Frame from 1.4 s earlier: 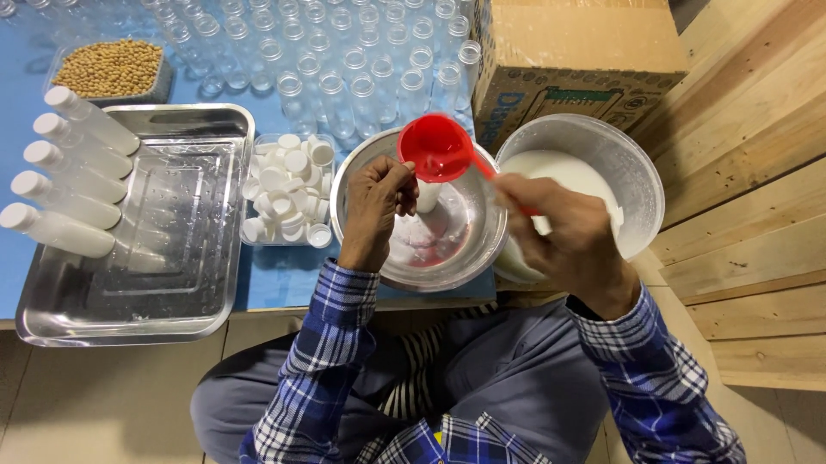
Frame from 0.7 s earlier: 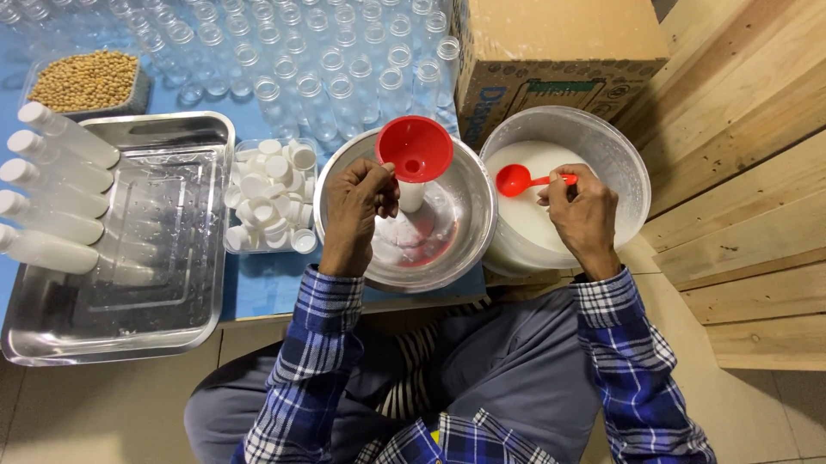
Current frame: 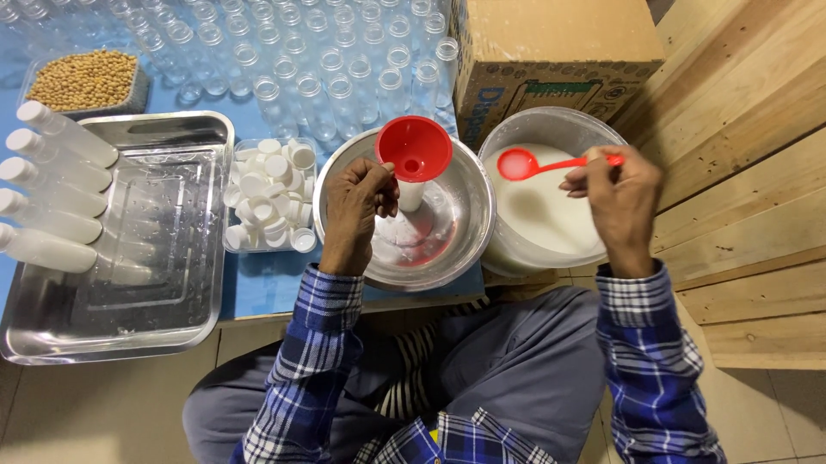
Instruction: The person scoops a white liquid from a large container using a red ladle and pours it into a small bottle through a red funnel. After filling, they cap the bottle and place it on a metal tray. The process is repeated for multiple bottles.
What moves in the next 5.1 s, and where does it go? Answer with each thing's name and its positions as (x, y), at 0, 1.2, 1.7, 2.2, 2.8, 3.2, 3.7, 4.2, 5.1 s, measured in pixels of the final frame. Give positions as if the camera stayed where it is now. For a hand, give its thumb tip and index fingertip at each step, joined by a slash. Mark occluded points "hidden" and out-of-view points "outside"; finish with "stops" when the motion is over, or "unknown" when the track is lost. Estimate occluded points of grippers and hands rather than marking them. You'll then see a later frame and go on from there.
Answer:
red ladle: (547, 166) (442, 146) (496, 120) (538, 174) (536, 181) (545, 172) (541, 111) (443, 145) (531, 173)
right hand: (593, 153)/(582, 158) (467, 190)/(448, 178) (540, 168)/(533, 147) (559, 167)/(556, 170) (552, 173)/(551, 177) (584, 163)/(575, 167) (607, 82)/(589, 91) (458, 172)/(460, 151) (552, 169)/(548, 171)

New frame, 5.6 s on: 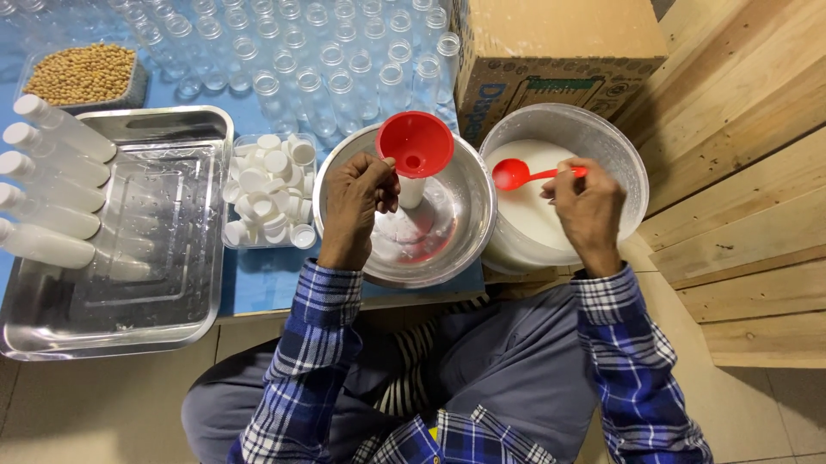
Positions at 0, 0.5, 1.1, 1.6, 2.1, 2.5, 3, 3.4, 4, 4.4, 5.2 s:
red funnel: (416, 146) (411, 145) (407, 149) (407, 142) (403, 128) (376, 137) (359, 179) (380, 232) (393, 253) stops
red ladle: (532, 175) (541, 109) (439, 154) (442, 150) (453, 143) (430, 145) (402, 185) (417, 229) (430, 240) stops
left hand: (392, 159)/(393, 177) (391, 162)/(390, 178) (392, 156)/(394, 172) (392, 153)/(394, 171) (391, 143)/(395, 165) (367, 154)/(376, 179) (352, 186)/(358, 214) (374, 234)/(373, 260) (394, 246)/(385, 256) (397, 245)/(388, 255) (410, 256)/(384, 252)
right hand: (565, 167)/(558, 171) (608, 93)/(591, 96) (469, 184)/(457, 173) (481, 187)/(473, 172) (500, 181)/(492, 166) (495, 187)/(491, 170) (455, 207)/(451, 189) (463, 238)/(454, 220) (479, 236)/(469, 221) (482, 236)/(477, 229) (468, 239)/(468, 224)

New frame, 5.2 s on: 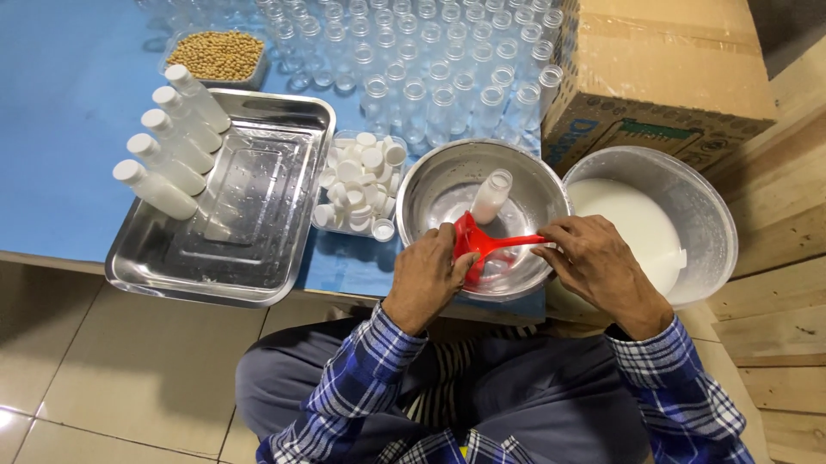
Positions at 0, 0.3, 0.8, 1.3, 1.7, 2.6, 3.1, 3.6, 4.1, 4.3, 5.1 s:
white bottle cap: hidden hidden hidden hidden hidden (512, 151) (489, 169) stops
left hand: (477, 254)/(451, 247) (473, 255)/(450, 250) (363, 210)/(332, 180) (351, 223)/(340, 190) (368, 213)/(340, 167) (501, 198)/(467, 126) (492, 196)/(488, 148) (493, 196)/(484, 160) (490, 187)/(482, 167) (487, 190)/(482, 169) (491, 190)/(483, 174)
right hand: (534, 250)/(535, 237) (532, 248)/(531, 236) (411, 235)/(402, 221) (350, 211)/(337, 184) (363, 189)/(365, 177) (503, 163)/(504, 132) (494, 180)/(479, 165) (492, 180)/(481, 168) (485, 181)/(491, 165) (488, 182)/(492, 163) (490, 182)/(500, 172)

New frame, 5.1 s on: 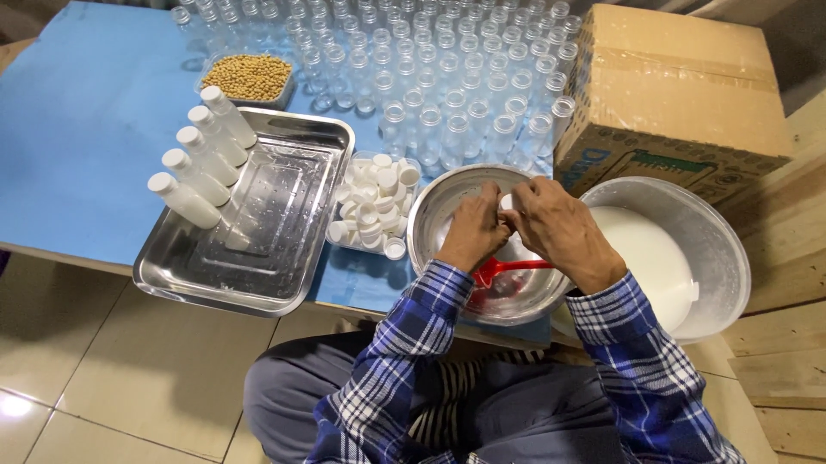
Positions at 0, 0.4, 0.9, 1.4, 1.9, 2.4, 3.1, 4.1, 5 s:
small clear plastic bottle: (506, 217) (509, 219) (509, 220) (511, 219) (512, 220) (517, 210) (213, 252) (164, 255) (167, 254)
white bottle cap: (507, 202) (509, 202) (507, 205) (510, 203) (509, 206) (520, 189) (187, 236) (135, 241) (140, 241)
left hand: (508, 221)/(500, 205) (511, 214)/(502, 204) (508, 224)/(501, 205) (511, 222)/(502, 206) (510, 227)/(507, 203) (519, 218)/(522, 177) (233, 239)/(198, 220) (194, 266)/(153, 262) (190, 275)/(190, 281)
right hand: (507, 213)/(517, 203) (507, 216)/(500, 190) (511, 219)/(509, 200) (508, 216)/(512, 199) (509, 217)/(506, 197) (523, 209)/(525, 180) (254, 258)/(241, 229) (230, 297)/(209, 286) (225, 302)/(216, 295)

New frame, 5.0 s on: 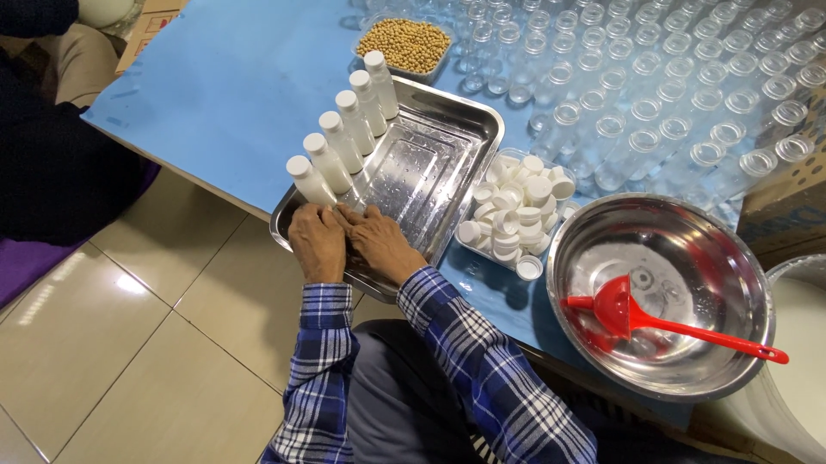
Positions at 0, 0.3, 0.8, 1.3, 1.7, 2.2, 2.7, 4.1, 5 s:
red funnel: (610, 305) (610, 305) (610, 305) (610, 305) (610, 305) (610, 305) (610, 305) (625, 265) (620, 265)
red ladle: (688, 331) (688, 331) (688, 331) (688, 331) (688, 331) (688, 331) (688, 331) (688, 331) (710, 290)
small clear plastic bottle: (314, 184) (313, 183) (340, 154) stops
white bottle cap: (298, 166) (297, 165) (327, 133) stops
small clear plastic bottle: (556, 133) (556, 133) (556, 133) (556, 133) (556, 133) (568, 98) (573, 84) (707, 249) (745, 263)
left hand: (326, 209)/(324, 214) (325, 208)/(324, 214) (339, 211)/(336, 217) (446, 157)/(445, 142) (550, 113)/(552, 63) (560, 115)/(565, 63) (571, 107)/(575, 46) (638, 242)/(608, 240) (621, 264)/(598, 273)
right hand: (353, 242)/(345, 233) (351, 239)/(346, 230) (364, 238)/(357, 228) (446, 201)/(442, 201) (591, 108)/(589, 95) (576, 110)/(580, 88) (580, 91)/(583, 67) (695, 242)/(703, 202) (738, 318)/(739, 312)

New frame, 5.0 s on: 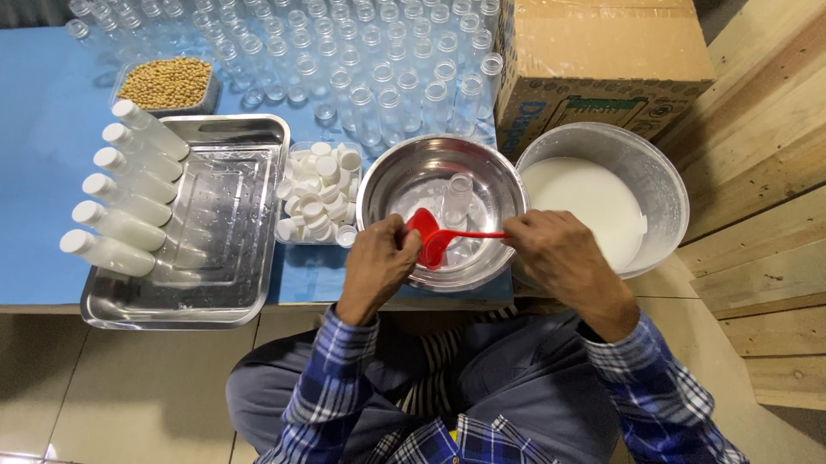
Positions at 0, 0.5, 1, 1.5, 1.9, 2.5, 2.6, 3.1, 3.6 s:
red funnel: (422, 236) (428, 189) (485, 150) (477, 159) (478, 160) (480, 158) (479, 157) (473, 159) (472, 161)
red ladle: (465, 235) (530, 240) (566, 218) (605, 231) (590, 197) (593, 196) (589, 199) (578, 195) (568, 199)
left hand: (418, 237)/(410, 250) (390, 193)/(390, 217) (448, 154)/(451, 176) (447, 159)/(447, 181) (449, 160)/(447, 183) (453, 158)/(450, 180) (452, 157)/(448, 179) (446, 168)/(443, 183) (445, 167)/(442, 181)
right hand: (510, 240)/(509, 235) (563, 270)/(561, 257) (609, 250)/(601, 249) (594, 228)/(604, 231) (595, 200)/(602, 202) (599, 200)/(606, 204) (593, 200)/(601, 210) (586, 203)/(590, 198) (575, 198)/(581, 202)

